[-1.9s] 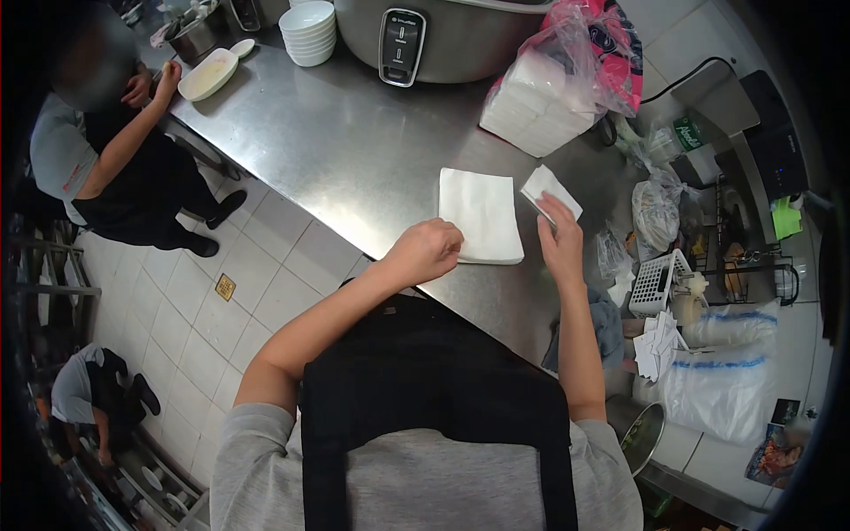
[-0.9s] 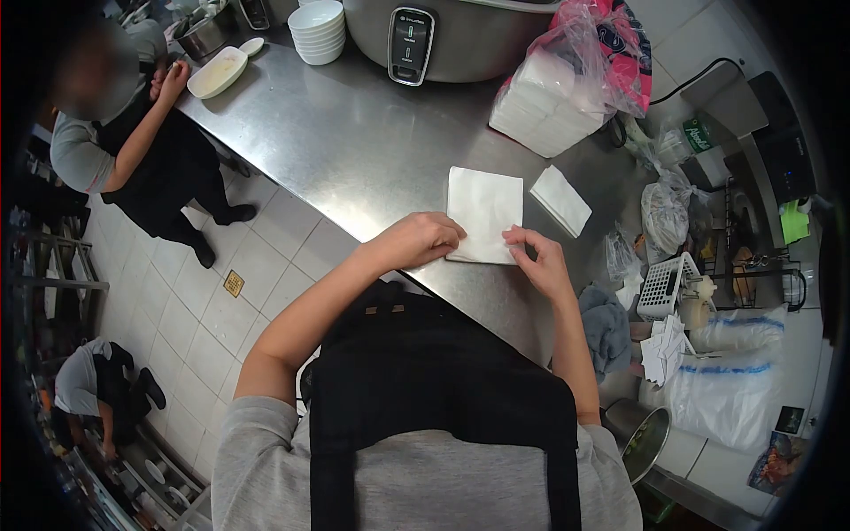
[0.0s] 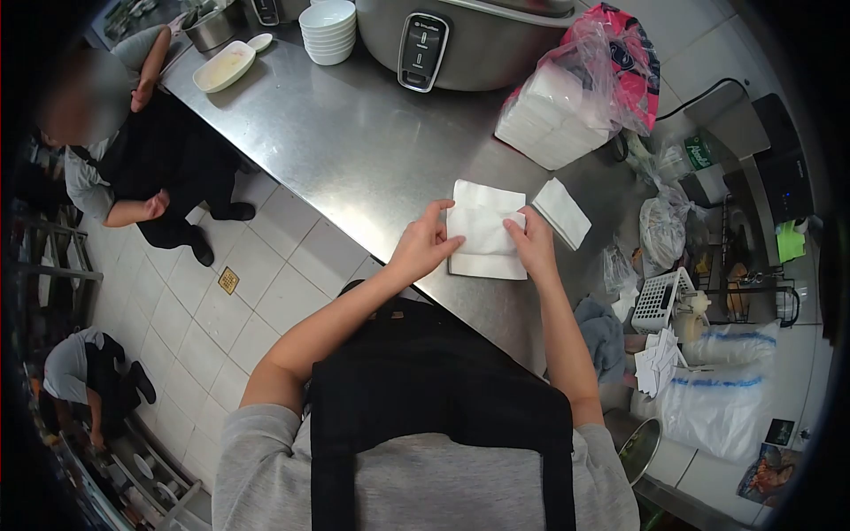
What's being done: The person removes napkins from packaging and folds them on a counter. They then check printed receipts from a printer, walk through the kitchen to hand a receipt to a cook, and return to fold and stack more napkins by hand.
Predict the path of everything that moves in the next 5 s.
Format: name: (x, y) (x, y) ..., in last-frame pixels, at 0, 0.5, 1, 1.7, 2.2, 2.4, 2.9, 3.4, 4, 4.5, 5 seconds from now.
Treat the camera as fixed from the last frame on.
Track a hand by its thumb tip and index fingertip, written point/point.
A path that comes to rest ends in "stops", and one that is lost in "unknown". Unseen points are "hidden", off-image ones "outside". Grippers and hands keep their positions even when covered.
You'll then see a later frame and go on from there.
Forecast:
white paper napkin: (486, 226) (485, 222) (489, 209) (480, 214) (478, 211) (477, 205) (586, 186) (561, 201) (562, 209) stops
left hand: (458, 237)/(450, 200) (456, 228)/(449, 186) (485, 238)/(491, 206) (469, 281)/(481, 236) (439, 268)/(439, 226) (423, 211)/(437, 207) (442, 240)/(449, 217) (469, 269)/(474, 256) (474, 237)/(475, 233) (458, 238)/(450, 202) (453, 228)/(435, 180)
right hand: (505, 218)/(514, 212) (507, 211)/(519, 218) (506, 211)/(513, 207) (492, 261)/(501, 224) (492, 242)/(477, 218) (496, 227)/(484, 201) (598, 211)/(601, 187) (561, 220)/(564, 204) (519, 258)/(516, 241) (506, 213)/(511, 211) (504, 206)/(514, 209)

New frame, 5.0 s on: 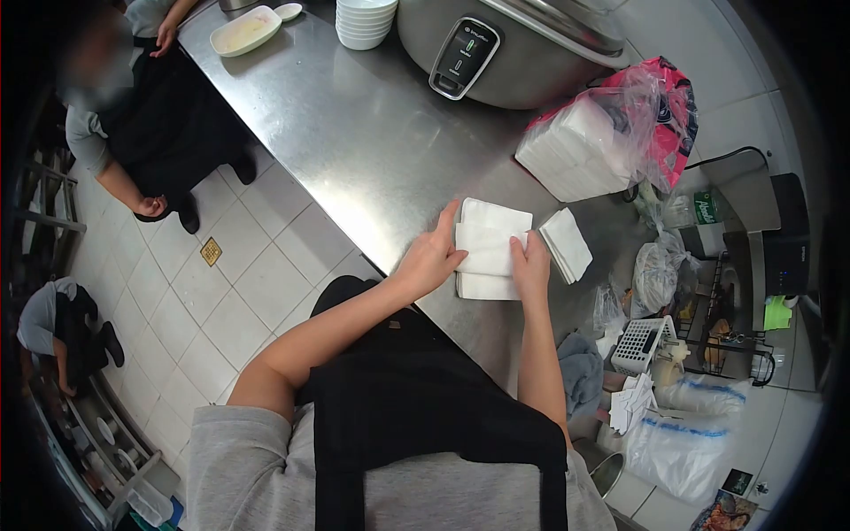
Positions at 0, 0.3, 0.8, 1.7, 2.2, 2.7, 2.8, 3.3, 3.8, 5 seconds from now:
white paper napkin: (491, 242) (493, 241) (498, 234) (497, 247) (594, 223) (566, 234) (569, 236) (571, 244) stops
white paper napkin: hidden hidden hidden hidden (504, 257) (504, 257) (504, 255) (500, 250) (495, 240) (498, 240)
left hand: (461, 249)/(452, 197) (466, 234)/(474, 191) (494, 267)/(502, 227) (442, 303)/(448, 258) (461, 297)/(477, 271) (472, 291)/(477, 280) (472, 284)/(478, 275) (481, 267)/(477, 247) (465, 251)/(463, 207) (480, 312)/(491, 252)
right hand: (514, 234)/(522, 237) (513, 232)/(521, 236) (495, 276)/(506, 249) (501, 280)/(499, 253) (601, 252)/(608, 231) (569, 254)/(574, 233) (570, 256)/(576, 234) (524, 263)/(524, 261) (517, 229)/(524, 231) (509, 275)/(508, 247)

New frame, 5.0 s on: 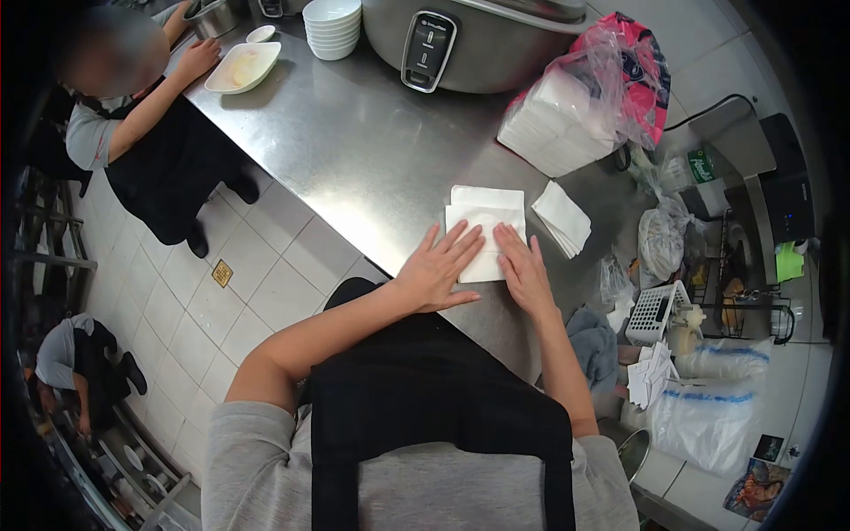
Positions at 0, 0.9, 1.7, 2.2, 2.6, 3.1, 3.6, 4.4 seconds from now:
white paper napkin: (486, 220) (561, 208) stops
left hand: (477, 294)/(481, 233) (469, 288)/(477, 269) (461, 255)/(468, 249) (476, 263)/(476, 255) (471, 247)/(464, 214) (459, 239)/(451, 191) (469, 227)/(484, 197) (479, 287)/(495, 242)
right hand: (503, 254)/(498, 226) (565, 228)/(568, 212) (524, 261)/(519, 252) (525, 267)/(522, 253) (514, 223)/(514, 224) (508, 206)/(518, 207) (504, 205)/(515, 207) (516, 259)/(522, 235)

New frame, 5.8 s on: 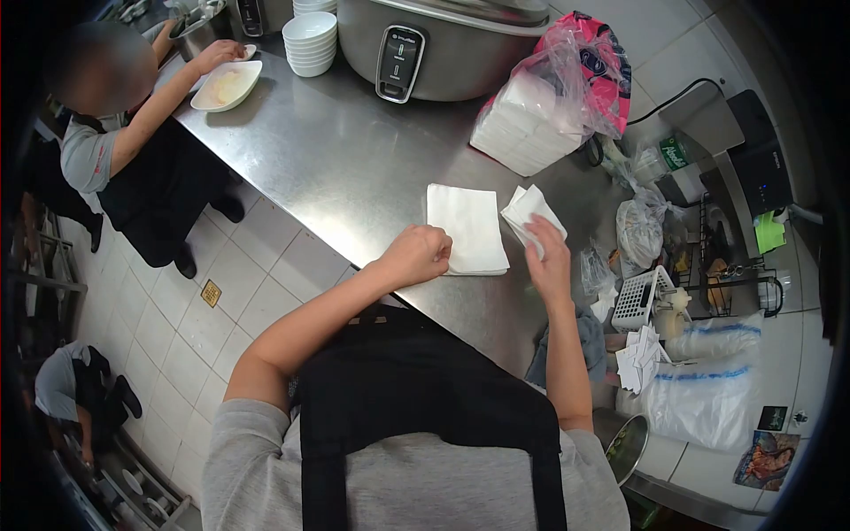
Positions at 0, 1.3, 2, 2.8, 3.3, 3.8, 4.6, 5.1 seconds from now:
white paper napkin: (466, 228) (462, 232) (458, 231) (459, 233) (459, 225) (535, 216) stops
left hand: (442, 255)/(439, 255) (440, 241)/(435, 210) (430, 233)/(433, 196) (449, 281)/(465, 237) (444, 298)/(459, 268) (444, 275)/(445, 266) (437, 242)/(424, 198) (429, 235)/(430, 195)
right hand: (530, 241)/(531, 220) (482, 228)/(481, 223) (481, 216)/(489, 219) (474, 276)/(482, 244) (483, 239)/(471, 220) (538, 232)/(539, 215) (485, 225)/(484, 224) (485, 218)/(492, 223)

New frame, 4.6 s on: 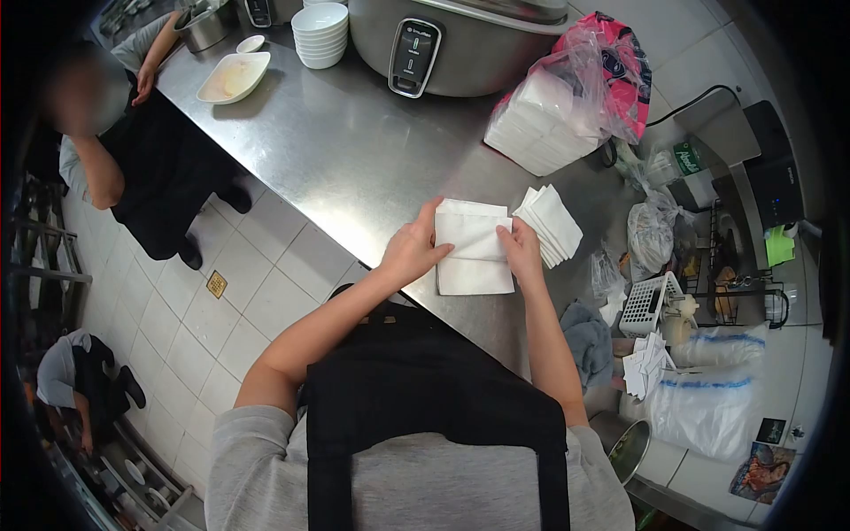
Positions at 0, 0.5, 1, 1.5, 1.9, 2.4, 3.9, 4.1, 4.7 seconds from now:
white paper napkin: (473, 231) (474, 229) (470, 229) (470, 235) (483, 219) (546, 217) (553, 221) stops
left hand: (449, 243)/(437, 197) (441, 235)/(444, 194) (484, 248)/(488, 207) (445, 296)/(460, 250) (460, 305)/(475, 280) (464, 282)/(466, 273) (451, 275)/(463, 264) (453, 272)/(468, 258) (450, 246)/(438, 197)
right hand: (498, 226)/(497, 224) (498, 219)/(505, 223) (498, 233)/(506, 214) (488, 267)/(496, 237) (516, 229)/(508, 209) (551, 235)/(554, 217) (505, 271)/(504, 269) (504, 271)/(502, 260) (495, 226)/(494, 225)

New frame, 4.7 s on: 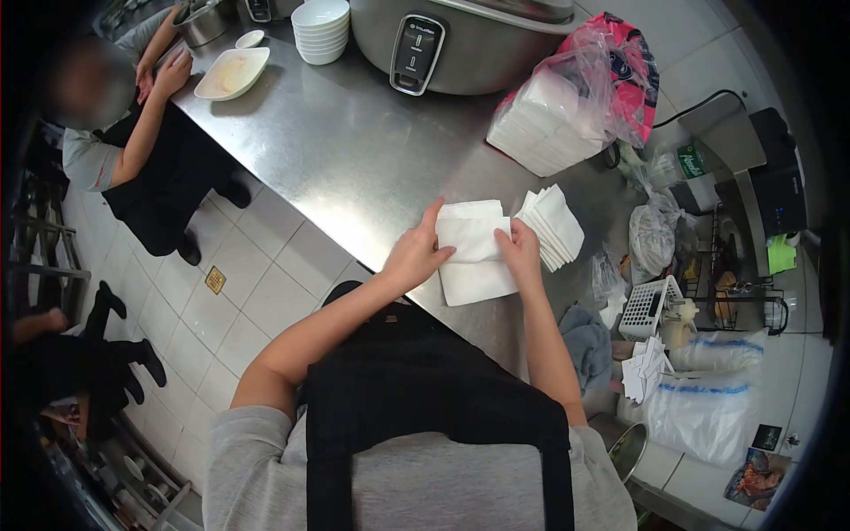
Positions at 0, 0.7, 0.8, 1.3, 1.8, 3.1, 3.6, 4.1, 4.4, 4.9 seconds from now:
white paper napkin: (471, 234) (472, 232) (472, 232) (474, 231) (546, 216) (559, 229) stops
printed paper receipt: hidden hidden hidden hidden hidden (801, 239) (687, 498) hidden hidden hidden
printed paper receipts: hidden hidden hidden hidden hidden (810, 196) (662, 398) (612, 369) (610, 357) (612, 371)
left hand: (450, 248)/(440, 198) (484, 244)/(494, 210) (490, 248)/(495, 208) (460, 294)/(485, 250) (461, 314)/(480, 292) (614, 258)/(637, 207) (669, 405)/(673, 407) (619, 373)/(620, 363) (617, 364)/(619, 352) (616, 382)/(618, 377)
right hand: (496, 228)/(496, 226) (499, 227)/(506, 228) (513, 228)/(516, 229) (481, 278)/(497, 244) (569, 231)/(568, 227) (808, 256)/(822, 239) (675, 516)/(692, 494) unknown

